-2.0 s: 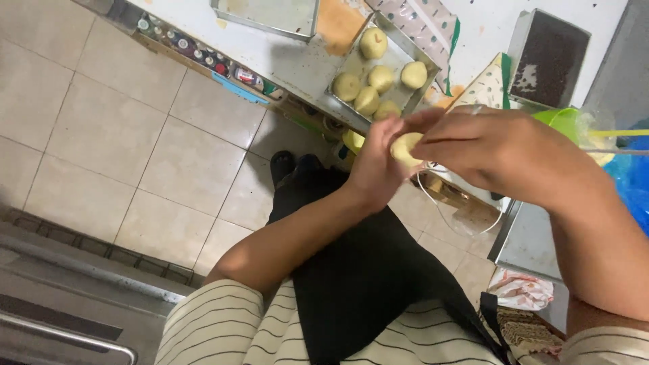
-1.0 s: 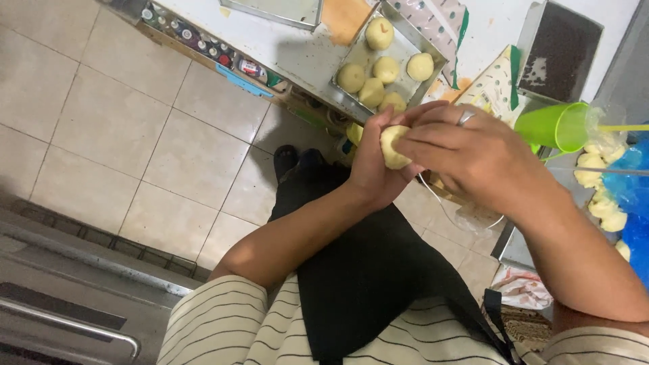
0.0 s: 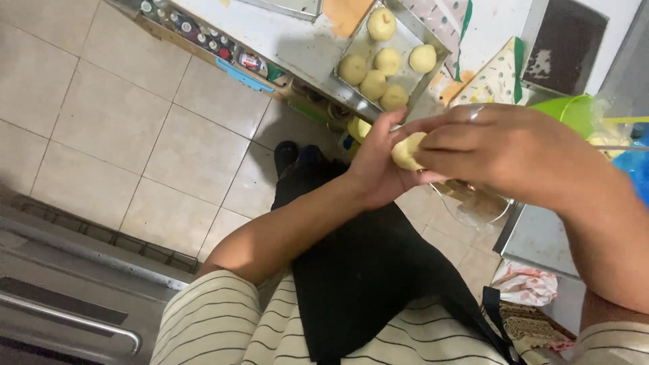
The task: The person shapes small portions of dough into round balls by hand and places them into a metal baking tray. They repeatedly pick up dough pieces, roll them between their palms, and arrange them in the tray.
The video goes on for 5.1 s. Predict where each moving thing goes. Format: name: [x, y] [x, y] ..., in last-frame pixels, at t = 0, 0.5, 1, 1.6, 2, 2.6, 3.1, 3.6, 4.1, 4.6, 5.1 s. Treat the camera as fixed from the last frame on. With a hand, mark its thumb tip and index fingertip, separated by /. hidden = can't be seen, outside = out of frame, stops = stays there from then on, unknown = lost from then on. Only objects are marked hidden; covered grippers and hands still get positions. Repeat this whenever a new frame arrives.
pale yellow dough ball: [409, 152] [405, 152] [402, 149] [402, 148] [399, 140] [404, 144] [412, 142] [416, 140] [415, 138] [409, 136] [404, 141]
left hand: [407, 109]/[449, 121] [403, 112]/[433, 128] [399, 109]/[445, 108] [403, 117]/[442, 106] [391, 108]/[430, 98] [383, 104]/[432, 98] [404, 106]/[441, 118] [403, 105]/[451, 110] [405, 106]/[449, 99] [388, 94]/[426, 79] [394, 103]/[440, 88]
right hand: [424, 174]/[436, 167] [412, 174]/[397, 161] [442, 166]/[414, 164] [426, 163]/[400, 153] [442, 153]/[412, 145] [446, 176]/[418, 152] [436, 148]/[418, 137] [447, 150]/[431, 147] [431, 143]/[425, 131] [437, 153]/[415, 142] [422, 151]/[416, 140]

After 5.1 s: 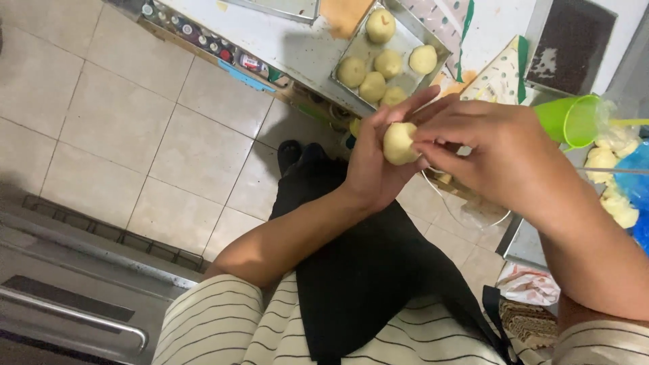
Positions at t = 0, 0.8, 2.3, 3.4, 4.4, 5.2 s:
pale yellow dough ball: [401, 143] [389, 144] [400, 160] [401, 158] [399, 156] [397, 154]
left hand: [391, 104]/[439, 88] [377, 105]/[431, 93] [383, 119]/[435, 115] [390, 119]/[436, 122] [398, 128]/[414, 131] [383, 109]/[432, 109]
right hand: [420, 154]/[412, 142] [430, 162]/[389, 156] [431, 181]/[398, 172] [437, 171]/[401, 168] [439, 159]/[411, 158] [414, 152]/[416, 158]

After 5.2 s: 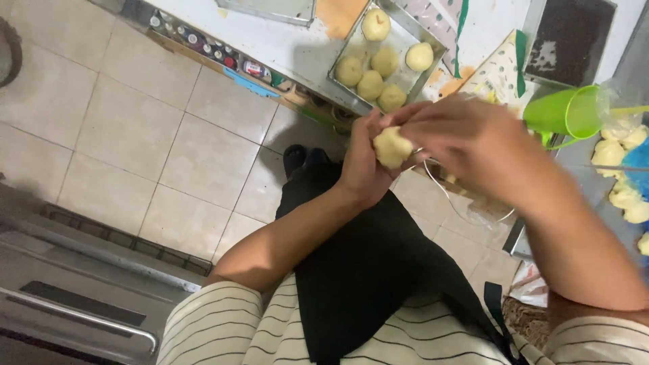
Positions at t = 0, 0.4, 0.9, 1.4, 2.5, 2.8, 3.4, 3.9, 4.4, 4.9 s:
pale yellow dough ball: [392, 147] [389, 135] [406, 129] [424, 121] [384, 124] [386, 132] [386, 140] [391, 147] [383, 149] [384, 157]
left hand: [379, 104]/[427, 102] [377, 98]/[416, 93] [436, 149]/[447, 86] [419, 123]/[425, 92] [370, 94]/[419, 85] [375, 96]/[413, 110] [375, 102]/[431, 98] [381, 100]/[435, 114] [369, 104]/[431, 110] [371, 117]/[420, 117]
right hand: [407, 142]/[409, 148] [419, 132]/[411, 126] [409, 123]/[392, 111] [441, 117]/[431, 95] [399, 125]/[410, 135] [426, 145]/[406, 144] [397, 164]/[390, 153] [433, 164]/[411, 146] [429, 162]/[409, 156] [403, 166]/[379, 164]

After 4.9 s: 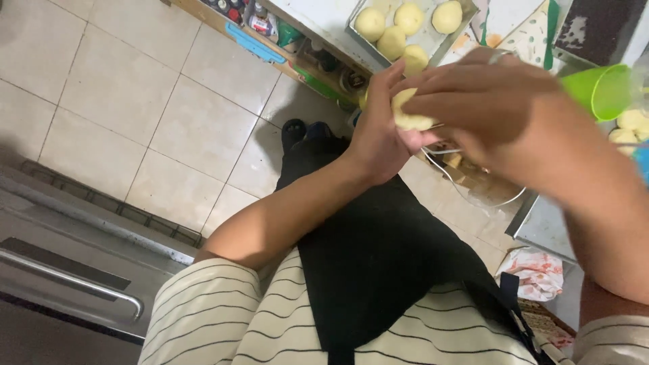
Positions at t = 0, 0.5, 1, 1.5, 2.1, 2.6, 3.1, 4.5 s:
pale yellow dough ball: [411, 109] [412, 114] [416, 106] [418, 99] [420, 76] [422, 74] [421, 62] [416, 84]
left hand: [399, 64]/[452, 69] [400, 63]/[453, 57] [395, 54]/[462, 53] [415, 53]/[464, 55] [412, 29]/[469, 32] [410, 32]/[468, 31] [402, 22]/[457, 21] [397, 39]/[444, 46]
right hand: [433, 118]/[408, 112] [422, 111]/[426, 139] [456, 98]/[443, 117] [451, 117]/[436, 97] [463, 83]/[436, 76] [462, 72]/[448, 86] [499, 58]/[449, 57] [433, 61]/[417, 71]

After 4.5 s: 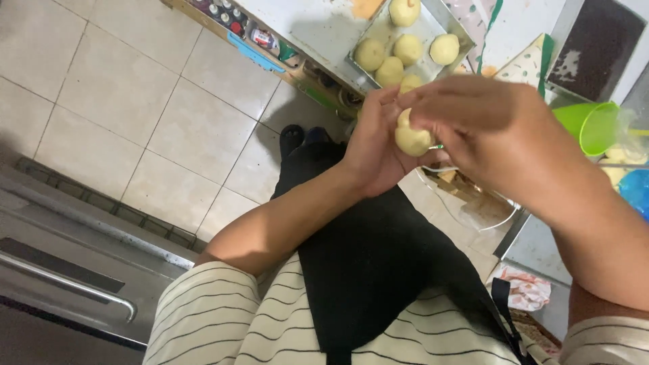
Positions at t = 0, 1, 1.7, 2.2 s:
pale yellow dough ball: [414, 133] [387, 116] [394, 27] [381, 32]
left hand: [397, 86]/[442, 96] [406, 109]/[426, 74] [274, 79]/[291, 52] [266, 83]/[283, 61]
right hand: [429, 118]/[414, 127] [407, 111]/[390, 97] [388, 35]/[403, 7] [375, 38]/[378, 20]

